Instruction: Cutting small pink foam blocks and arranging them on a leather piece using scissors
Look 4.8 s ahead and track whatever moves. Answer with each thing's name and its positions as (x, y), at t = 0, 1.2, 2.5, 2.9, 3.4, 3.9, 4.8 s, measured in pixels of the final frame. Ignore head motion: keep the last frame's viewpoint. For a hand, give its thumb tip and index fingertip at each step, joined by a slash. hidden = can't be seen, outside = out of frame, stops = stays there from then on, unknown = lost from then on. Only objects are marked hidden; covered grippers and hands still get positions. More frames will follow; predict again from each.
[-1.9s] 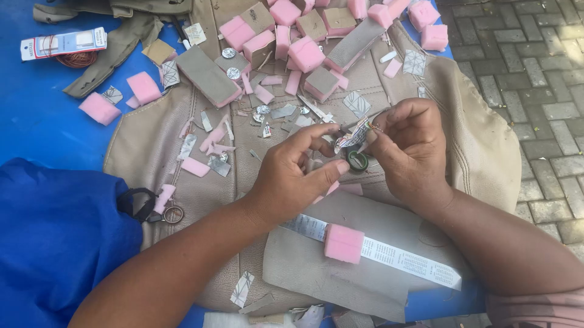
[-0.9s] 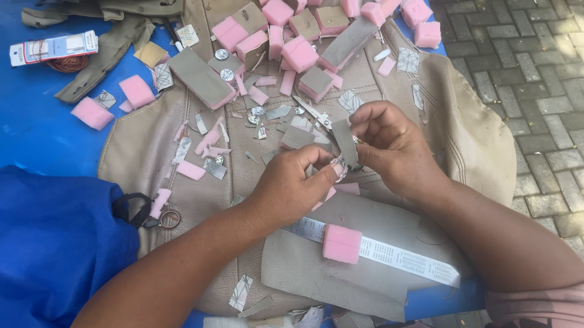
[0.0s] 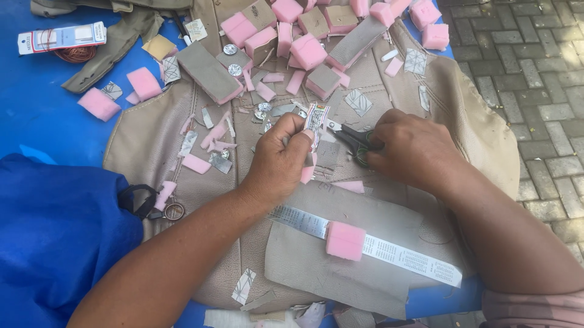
scissors with black and green handles: (339, 130) (359, 119) (346, 128) (340, 132) (337, 123) stops
printed foil sachet: (316, 120) (285, 93) (327, 137) (341, 151) (361, 144) (346, 160) (376, 158)
pink foam block: (308, 169) (279, 147) (298, 171) (306, 175) (316, 179) (322, 166) (351, 183)
left hand: (304, 132)/(311, 137) (281, 102)/(288, 108) (328, 138)/(338, 125) (332, 162)/(334, 154) (325, 136)/(337, 140) (308, 125)/(338, 121) (334, 158)/(342, 177)
right hand: (366, 158)/(376, 146) (371, 155)/(378, 151) (368, 156)/(382, 123) (378, 154)/(372, 152) (360, 148)/(365, 147) (338, 175)/(346, 154) (364, 174)/(368, 151)

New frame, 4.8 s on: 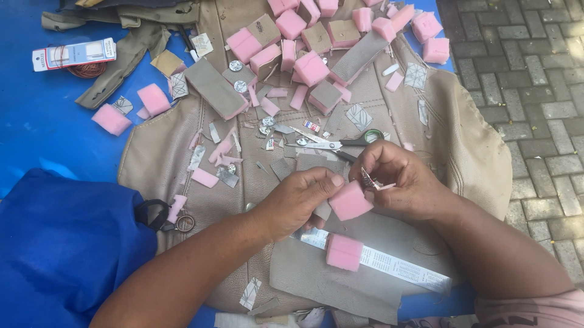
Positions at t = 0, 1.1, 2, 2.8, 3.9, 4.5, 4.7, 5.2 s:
printed foil sachet: (372, 180) (375, 172) (370, 177) (383, 163) (357, 169) (354, 163) (353, 160) (323, 145)
pink foam block: (349, 200) (347, 178) (347, 185) (340, 182) (330, 167) (328, 164) (293, 100) (293, 100)
left hand: (334, 178)/(342, 194) (342, 183)/(347, 155) (340, 181)/(352, 164) (331, 177)/(349, 161) (324, 187)/(336, 149) (344, 178)/(344, 171) (340, 173)/(345, 163) (313, 157)/(320, 155)
right hand: (361, 194)/(365, 174) (368, 170)/(366, 173) (371, 172)/(364, 170) (380, 159)/(375, 159) (372, 171)/(353, 168) (360, 168)/(356, 165) (358, 168)/(354, 167) (372, 165)/(377, 144)

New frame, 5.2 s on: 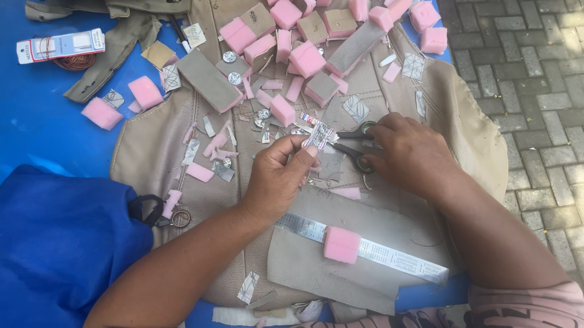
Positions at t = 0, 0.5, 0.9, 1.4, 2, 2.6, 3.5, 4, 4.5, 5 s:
scissors with black and green handles: (341, 139) (346, 135) (338, 145) (328, 154) (343, 135) (347, 125) (332, 132) stops
printed foil sachet: (318, 138) (287, 106) (282, 102) (301, 119) (300, 142) (324, 187) (343, 216) (342, 216) (339, 216) (337, 216)
red and blue wrapper scrap: (308, 118) (308, 118) (308, 118) (308, 118) (308, 118) (308, 118) hidden hidden (271, 123) (285, 125)
left hand: (309, 150)/(316, 149) (276, 118)/(285, 116) (266, 112)/(279, 115) (283, 128)/(297, 137) (292, 140)/(303, 144) (326, 189)/(334, 193) (335, 220)/(344, 219) (334, 220)/(341, 218) (332, 219)/(336, 220) (330, 219)/(332, 220)
right hand: (369, 157)/(373, 137) (375, 155)/(386, 142) (357, 185)/(368, 166) (340, 190)/(352, 184) (351, 174)/(365, 156) (380, 145)/(383, 139) (302, 78)/(292, 75) (289, 69)/(282, 73) (283, 114)/(269, 113) (285, 126)/(274, 120)

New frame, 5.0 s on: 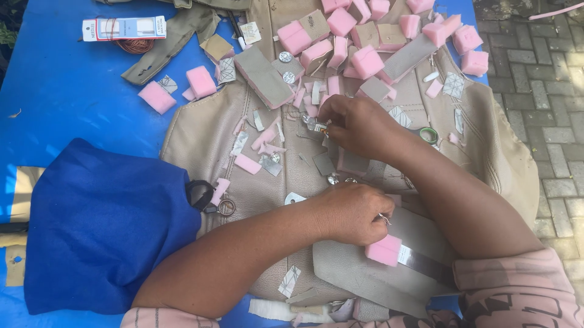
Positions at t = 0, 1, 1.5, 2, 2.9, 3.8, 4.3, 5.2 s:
printed foil sachet: (384, 218) (382, 187) (352, 144) (369, 173) (396, 220) (393, 219) (394, 209) (388, 166)
red and blue wrapper scrap: (315, 117) (291, 107) stops
white barcode wrapper scrap: (320, 128) (353, 125) (361, 131) (297, 122) (141, 102) stops
crumpled foil scrap: hidden hidden hidden hidden hidden (354, 121) (325, 84) (213, 12)
left hand: (378, 220)/(378, 222) (380, 186)/(386, 191) (354, 143)/(360, 146) (368, 175)/(372, 169) (391, 217)/(385, 220) (387, 216)/(381, 220) (388, 210)/(398, 206) (386, 166)/(383, 162)
right hand: (335, 127)/(325, 120) (369, 121)/(350, 107) (375, 127)/(360, 113) (403, 105)/(389, 112) (364, 122)/(351, 122) (352, 112)/(349, 107) (361, 123)/(357, 63) (363, 115)/(353, 118)

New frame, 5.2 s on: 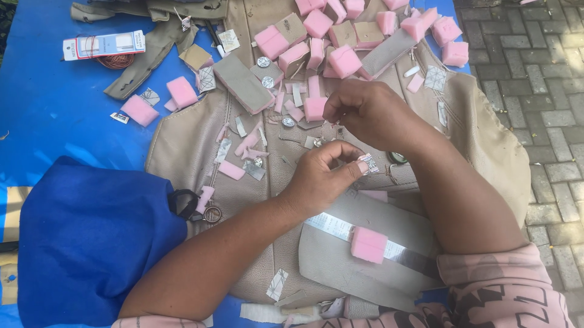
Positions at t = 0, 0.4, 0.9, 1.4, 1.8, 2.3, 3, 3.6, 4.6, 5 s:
printed foil sachet: (367, 164) (357, 148) (353, 135) (366, 136) (365, 135) (366, 132) (370, 138) (377, 122) (374, 153) (378, 148)
pink foam block: (315, 108) (315, 108) (315, 108) (315, 108) (315, 108) (315, 108) (315, 108) (317, 108) (340, 146) (348, 160)
grey-topped pink foam block: (339, 162) (339, 162) (339, 162) (339, 162) (339, 162) (346, 168) (341, 148) (372, 171) stops
left hand: (365, 165)/(363, 161) (352, 150)/(352, 146) (339, 131)/(346, 133) (342, 177)/(344, 146) (319, 149)/(338, 126) (338, 154)/(347, 147) (333, 145)/(347, 130) (327, 125)/(327, 109) (343, 135)/(350, 118) (352, 144)/(359, 137)
right hand: (340, 115)/(330, 119) (329, 118)/(325, 99) (354, 146)/(351, 135) (369, 142)/(367, 135) (366, 142)/(364, 132) (368, 137)/(366, 130) (370, 143)/(367, 135) (377, 129)/(375, 121) (376, 154)/(368, 148) (383, 150)/(377, 146)

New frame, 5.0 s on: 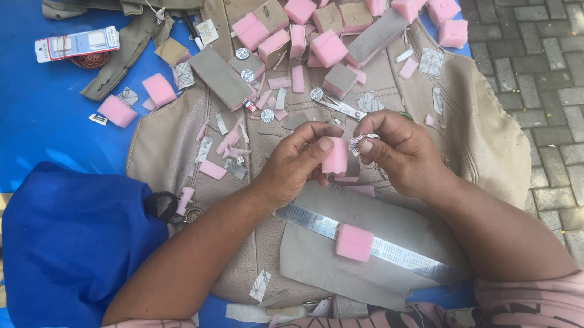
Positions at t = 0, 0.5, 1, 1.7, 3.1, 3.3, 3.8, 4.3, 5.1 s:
printed foil sachet: (361, 143) (370, 138) (362, 148) (360, 137) (346, 152) (341, 147) (350, 143) (357, 162) (353, 146)
pink foam block: (334, 155) (337, 157) (338, 158) (332, 154) (314, 154) (307, 149) (314, 159) (322, 174) (316, 149)
left hand: (329, 140)/(340, 131) (334, 142)/(347, 138) (336, 144)/(346, 139) (321, 136)/(341, 130) (328, 141)/(329, 150) (322, 138)/(323, 145) (336, 150)/(341, 141) (341, 162)/(348, 161) (312, 141)/(328, 119)
right hand: (366, 145)/(360, 140) (367, 133)/(367, 136) (357, 143)/(358, 144) (360, 132)/(356, 130) (347, 164)/(343, 149) (342, 160)/(339, 143) (346, 151)/(350, 140) (352, 158)/(360, 155) (358, 147)/(362, 140)

